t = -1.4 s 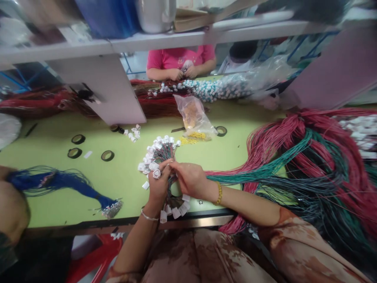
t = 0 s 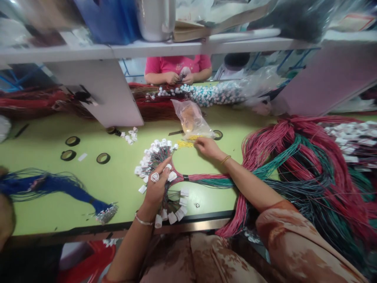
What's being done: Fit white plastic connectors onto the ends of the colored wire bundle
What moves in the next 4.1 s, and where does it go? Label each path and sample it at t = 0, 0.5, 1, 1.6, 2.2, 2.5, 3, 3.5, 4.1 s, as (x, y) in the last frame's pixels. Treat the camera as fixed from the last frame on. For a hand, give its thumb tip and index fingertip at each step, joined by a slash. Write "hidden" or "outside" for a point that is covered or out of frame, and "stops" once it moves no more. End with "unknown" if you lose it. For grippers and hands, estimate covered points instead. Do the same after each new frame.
small yellow plastic clip: (195, 142) (183, 155) (177, 157) hidden hidden hidden hidden hidden hidden
small yellow plastic clip: hidden hidden hidden hidden hidden (208, 144) (189, 153) (173, 167) hidden
left hand: (169, 167)/(170, 158) (175, 172)/(173, 166) (175, 173)/(172, 164) (174, 174)/(171, 167) (175, 171)/(176, 172) (162, 166)/(170, 171) (172, 168)/(171, 168) (172, 171)/(170, 168) (171, 169)/(168, 168)
right hand: (198, 145)/(196, 148) (184, 153)/(184, 153) (179, 160)/(177, 157) (177, 168)/(173, 169) (189, 160)/(185, 160) (211, 146)/(209, 147) (189, 152)/(189, 153) (178, 167)/(173, 171) (176, 179)/(168, 170)

